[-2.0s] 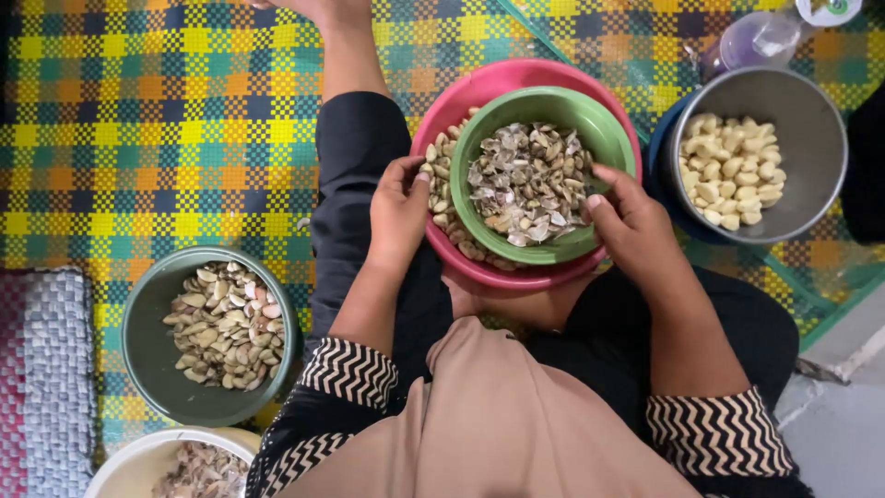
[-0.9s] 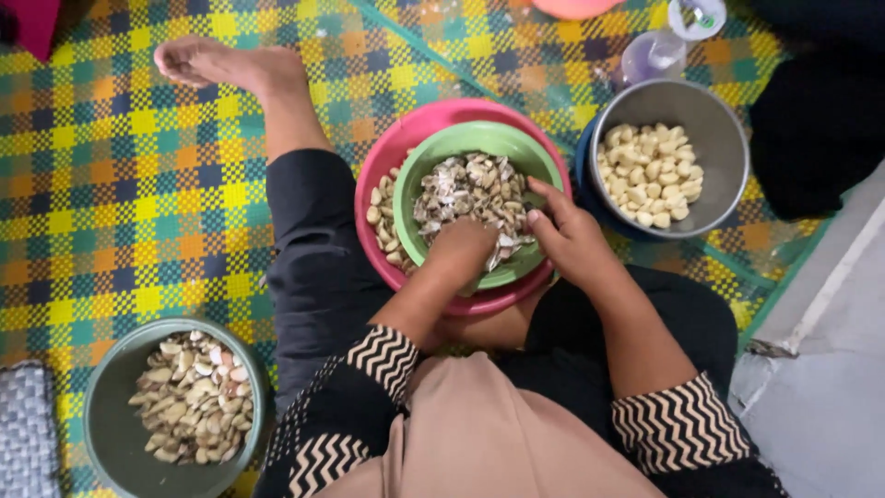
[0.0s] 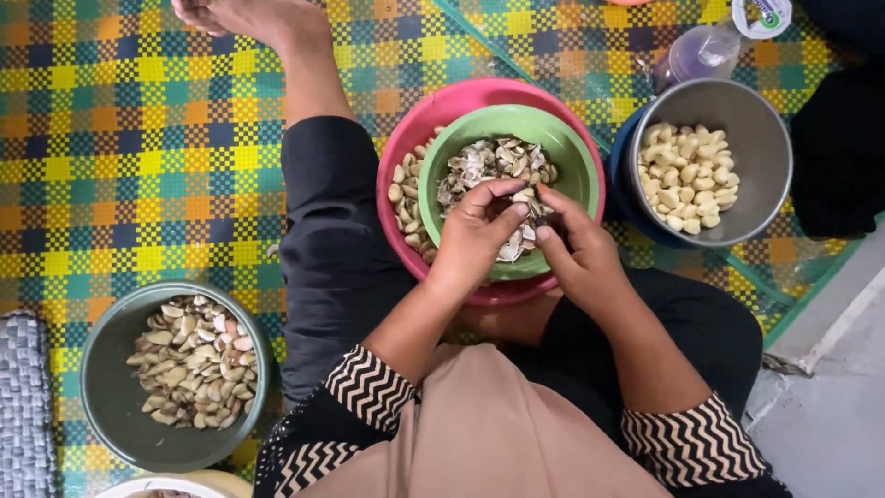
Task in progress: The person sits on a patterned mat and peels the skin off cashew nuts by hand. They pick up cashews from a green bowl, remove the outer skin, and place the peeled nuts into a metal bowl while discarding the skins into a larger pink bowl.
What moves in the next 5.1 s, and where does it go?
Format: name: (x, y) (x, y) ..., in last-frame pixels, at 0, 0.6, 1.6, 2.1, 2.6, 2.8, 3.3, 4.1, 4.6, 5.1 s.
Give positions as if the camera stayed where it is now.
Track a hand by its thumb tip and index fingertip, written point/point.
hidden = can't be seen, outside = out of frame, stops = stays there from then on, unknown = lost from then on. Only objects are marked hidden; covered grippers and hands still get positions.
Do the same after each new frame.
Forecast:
left hand: (524, 208)/(519, 180) (528, 215)/(519, 188) (516, 206)/(515, 184) (524, 213)/(520, 187) (504, 203)/(512, 182) (503, 201)/(509, 180) (512, 204)/(510, 179) (514, 208)/(504, 184) (527, 213)/(513, 186) (529, 215)/(515, 186)
right hand: (543, 229)/(541, 191) (544, 228)/(545, 190) (554, 221)/(552, 184) (540, 223)/(538, 194) (564, 209)/(551, 184) (563, 216)/(556, 183) (549, 223)/(537, 198) (539, 228)/(540, 185) (540, 223)/(540, 190) (546, 214)/(540, 182)

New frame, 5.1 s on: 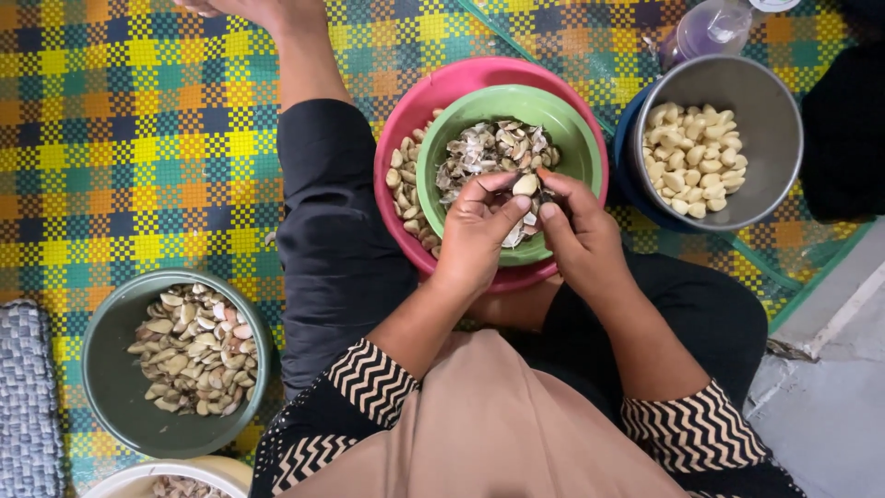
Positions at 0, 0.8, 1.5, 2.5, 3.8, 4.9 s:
small peeling knife with red handle: (545, 198) (544, 200) (557, 194) (554, 195) (566, 226) (619, 203)
cashew nut: (526, 184) (525, 185) (513, 181) (504, 180) (427, 156) hidden
left hand: (529, 202)/(514, 172) (521, 198)/(513, 169) (509, 188)/(511, 163) (500, 190)/(506, 165) (429, 160)/(422, 148) (550, 238)/(547, 211)
right hand: (547, 201)/(541, 167) (543, 209)/(540, 169) (563, 197)/(547, 173) (557, 199)/(548, 181) (561, 194)/(547, 178) (626, 175)/(617, 149)

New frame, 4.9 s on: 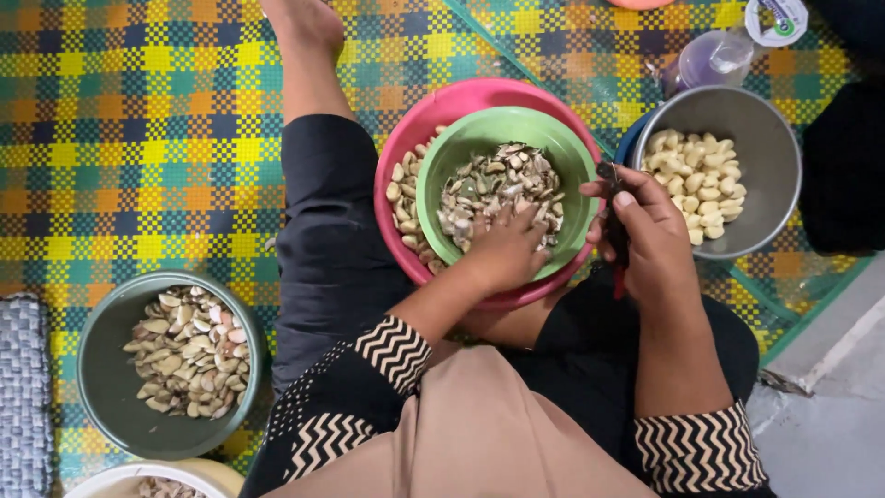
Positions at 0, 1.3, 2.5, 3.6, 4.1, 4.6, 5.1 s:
small peeling knife with red handle: (614, 224) (601, 189) (574, 197) (552, 210) stops
cashew nut: hidden (530, 165) (534, 194) (529, 188) (533, 196) stops
left hand: (546, 254)/(545, 228) (531, 175)/(533, 154) (529, 199)/(537, 173) (525, 202)/(520, 180) (532, 205)/(525, 188) (528, 206)/(524, 187) (522, 204)/(527, 186)
right hand: (622, 197)/(614, 170) (607, 198)/(599, 170) (581, 207)/(577, 171) (562, 223)/(559, 188) (559, 223)/(555, 190) (559, 218)/(554, 189) (557, 228)/(550, 194)

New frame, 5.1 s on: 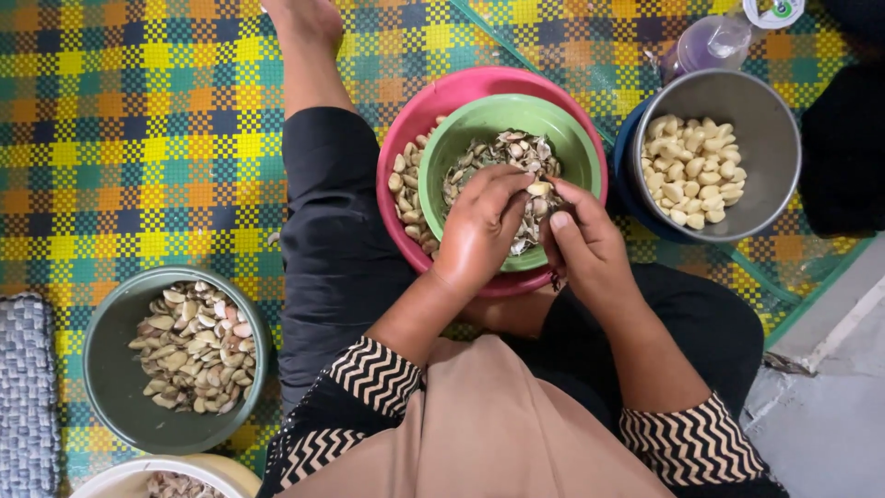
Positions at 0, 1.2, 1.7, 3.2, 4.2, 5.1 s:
small peeling knife with red handle: (557, 206) (559, 210) (572, 234) (559, 206) (539, 210) (555, 210)
left hand: (526, 195)/(531, 177) (539, 205)/(543, 188) (530, 200)/(539, 185) (493, 187)/(494, 177) (531, 210)/(531, 186) (523, 191)/(525, 174)
right hand: (562, 218)/(554, 184) (562, 214)/(559, 183) (576, 210)/(563, 189) (561, 215)/(548, 190) (541, 226)/(542, 187) (560, 215)/(557, 176)

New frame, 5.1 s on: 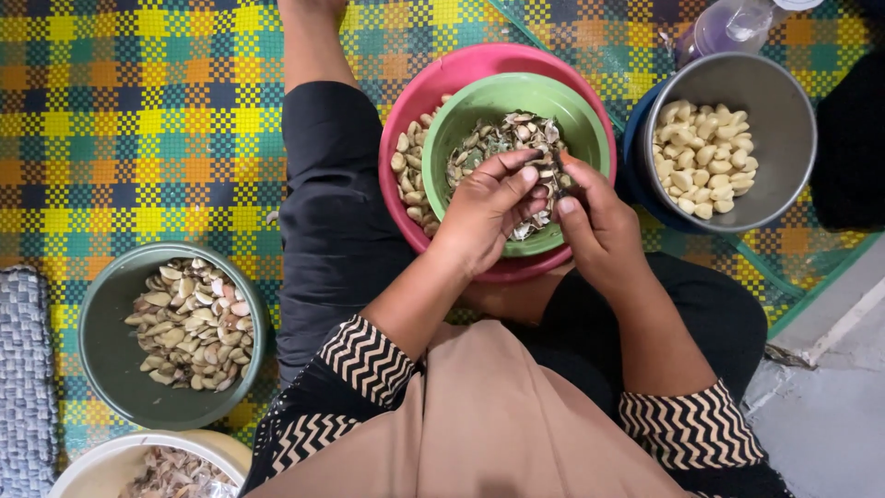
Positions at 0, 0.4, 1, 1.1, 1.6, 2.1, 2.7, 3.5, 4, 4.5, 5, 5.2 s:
small peeling knife with red handle: (566, 191) (564, 189) (559, 185) (557, 181) (555, 187) (539, 198) (538, 198) (540, 195) (535, 199) (539, 203) stops
cashew nut: (543, 169) (548, 182) (537, 181) (534, 178) (518, 171) (528, 178) (524, 181) (525, 175) (521, 182) (521, 189) (513, 195) (512, 196)
left hand: (532, 171)/(534, 153) (538, 178)/(541, 163) (539, 192)/(542, 173) (535, 189)/(537, 163) (511, 180)/(516, 152) (522, 189)/(531, 160) (517, 192)/(527, 163) (519, 187)/(526, 158) (510, 180)/(523, 161) (513, 184)/(525, 169) (510, 186)/(524, 180) (509, 188)/(523, 184)
right hand: (571, 196)/(569, 155) (571, 198)/(565, 172) (568, 192)/(559, 171) (568, 187)/(558, 167) (560, 196)/(553, 162) (544, 210)/(541, 172) (543, 209)/(536, 175) (543, 209)/(543, 167) (540, 214)/(538, 170) (535, 218)/(533, 178) (529, 221)/(528, 184) (528, 220)/(527, 185)

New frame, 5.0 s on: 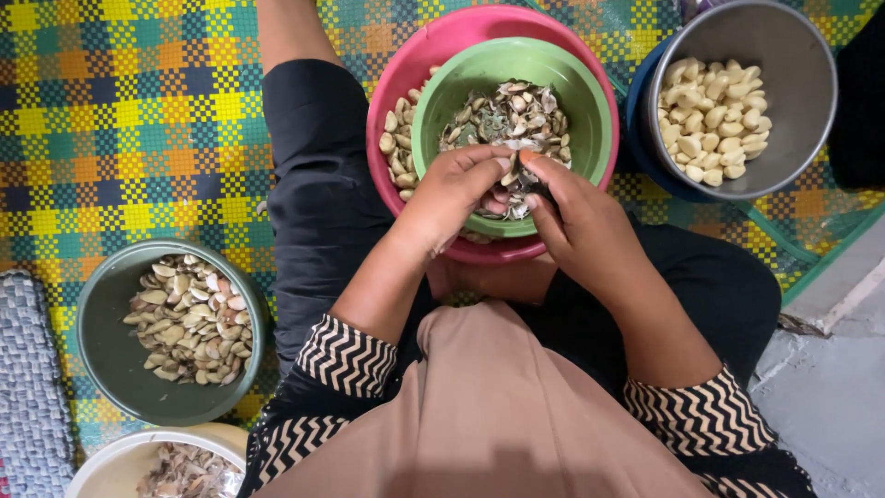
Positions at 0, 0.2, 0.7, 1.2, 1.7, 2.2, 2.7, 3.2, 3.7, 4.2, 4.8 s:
small peeling knife with red handle: (531, 183) (533, 184) (538, 177) (528, 188) (546, 169) (562, 157) (584, 182) (580, 187) (580, 155) (583, 153) (596, 179)
cashew nut: (509, 172) (508, 172) (502, 175) (503, 176) (510, 171) (516, 152) (424, 107) hidden hidden hidden hidden
left hand: (505, 161)/(520, 154) (504, 163)/(519, 158) (498, 166)/(515, 158) (503, 165)/(517, 154) (503, 164)/(518, 154) (511, 168)/(513, 134) (425, 121)/(418, 92) (439, 148)/(438, 115) (488, 143)/(508, 131) (471, 155)/(475, 157) (499, 159)/(505, 131)
right hand: (526, 199)/(523, 159) (525, 198)/(522, 160) (545, 191)/(530, 159) (524, 200)/(514, 161) (565, 171)/(553, 137) (567, 166)/(561, 136) (587, 146)/(579, 116) (560, 164)/(554, 145) (573, 160)/(572, 146) (571, 162)/(563, 146) (572, 159)/(573, 142)

